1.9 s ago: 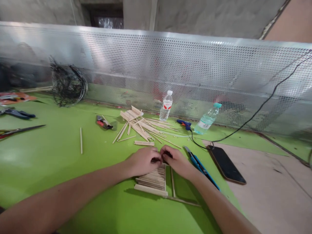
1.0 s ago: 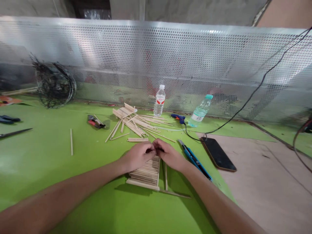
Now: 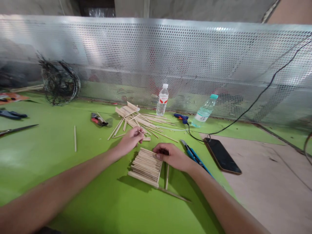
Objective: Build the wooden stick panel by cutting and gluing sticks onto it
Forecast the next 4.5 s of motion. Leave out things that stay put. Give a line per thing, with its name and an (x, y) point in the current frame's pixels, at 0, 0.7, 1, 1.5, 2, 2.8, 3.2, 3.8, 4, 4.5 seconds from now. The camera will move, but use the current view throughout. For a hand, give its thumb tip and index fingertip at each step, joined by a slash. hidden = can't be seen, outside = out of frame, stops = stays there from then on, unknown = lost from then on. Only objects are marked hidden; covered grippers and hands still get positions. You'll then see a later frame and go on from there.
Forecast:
wooden stick panel with frame: (148, 167) (149, 170) (149, 173) (149, 171) (151, 172) (152, 163) (151, 171) stops
left hand: (146, 134)/(145, 137) (150, 153)/(149, 156) (148, 156)/(149, 159) (150, 148)/(147, 153) (148, 158)/(151, 155) (147, 138)/(147, 137) (145, 135)/(145, 134) (140, 122)/(138, 131) (144, 127)/(139, 137) (142, 138)/(148, 138)
right hand: (156, 156)/(153, 155) (158, 157)/(153, 157) (158, 159)/(152, 159) (159, 157)/(154, 157) (159, 157)/(155, 157) (159, 152)/(158, 152) (161, 156)/(157, 156) (164, 159)/(161, 157) (165, 158)/(162, 157) (166, 158)/(163, 157)

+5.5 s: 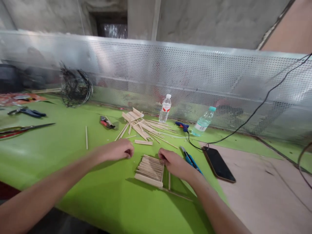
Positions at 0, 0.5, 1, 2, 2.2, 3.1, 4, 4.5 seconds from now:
blue hot glue gun: (183, 125) (183, 125) (183, 125) (183, 125) (181, 127) (169, 141) (164, 145) (163, 145)
right hand: (160, 161)/(161, 161) (157, 162)/(157, 157) (159, 159)/(160, 158) (182, 128)/(185, 126) unknown

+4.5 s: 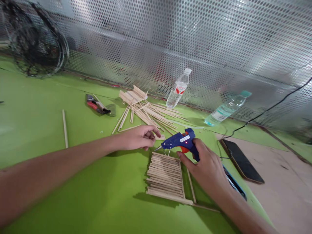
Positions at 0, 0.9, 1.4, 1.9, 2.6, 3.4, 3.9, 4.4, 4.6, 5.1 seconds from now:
blue hot glue gun: (181, 140) (178, 142) (179, 143) (181, 143) (185, 143) (190, 144) (192, 144) (194, 145) (194, 144) (196, 144)
right hand: (179, 151)/(187, 146) (184, 151)/(184, 145) (187, 151)/(185, 145) (189, 152)/(186, 147) (194, 152)/(191, 147) (198, 152)/(195, 149) (201, 152)/(198, 147) (204, 153)/(200, 147) (204, 152)/(201, 146) (206, 152)/(203, 145)

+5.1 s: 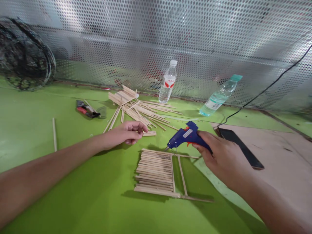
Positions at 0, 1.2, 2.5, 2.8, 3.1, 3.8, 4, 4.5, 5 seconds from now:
blue hot glue gun: (186, 135) (187, 135) (187, 136) (189, 136) (190, 136) stops
right hand: (197, 142)/(194, 136) (189, 145)/(194, 135) (198, 142)/(194, 136) (200, 142)/(196, 136) (200, 142)/(196, 135) (200, 142)/(200, 133) (195, 145)/(199, 132) (199, 143)/(198, 135) (201, 141)/(199, 137)

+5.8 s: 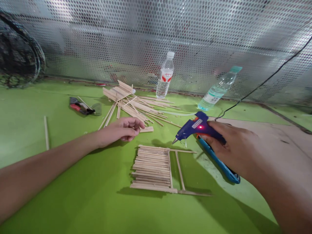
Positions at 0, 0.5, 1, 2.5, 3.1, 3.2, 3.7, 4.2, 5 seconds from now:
blue hot glue gun: (196, 126) (178, 129) (170, 131) (176, 131) (199, 118) (206, 113) (191, 98) (186, 97) (185, 100)
left hand: (138, 133)/(143, 129) (139, 134)/(144, 129) (139, 135)/(145, 129) (139, 135)/(144, 130) (137, 131)/(142, 126) (135, 124)/(140, 121) (131, 126)/(139, 124) (135, 129)/(136, 133) (141, 131)/(137, 133)
right hand: (204, 132)/(204, 127) (179, 141)/(185, 132) (176, 139)/(178, 134) (187, 138)/(185, 132) (197, 129)/(205, 121) (200, 126)/(212, 119) (188, 99)/(192, 98) (185, 99)/(189, 96) (164, 127)/(160, 125)

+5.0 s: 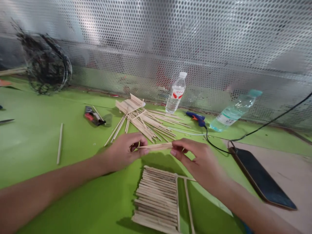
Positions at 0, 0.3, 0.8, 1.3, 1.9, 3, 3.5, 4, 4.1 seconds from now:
short flat strip of sticks: (156, 147) (164, 158) (164, 167) stops
left hand: (148, 149)/(144, 151) (153, 156)/(151, 158) (149, 163)/(148, 163) (147, 163)/(145, 165) stops
right hand: (172, 148)/(169, 146) (180, 157)/(178, 161) (183, 168)/(178, 167) (182, 169)/(178, 170) stops

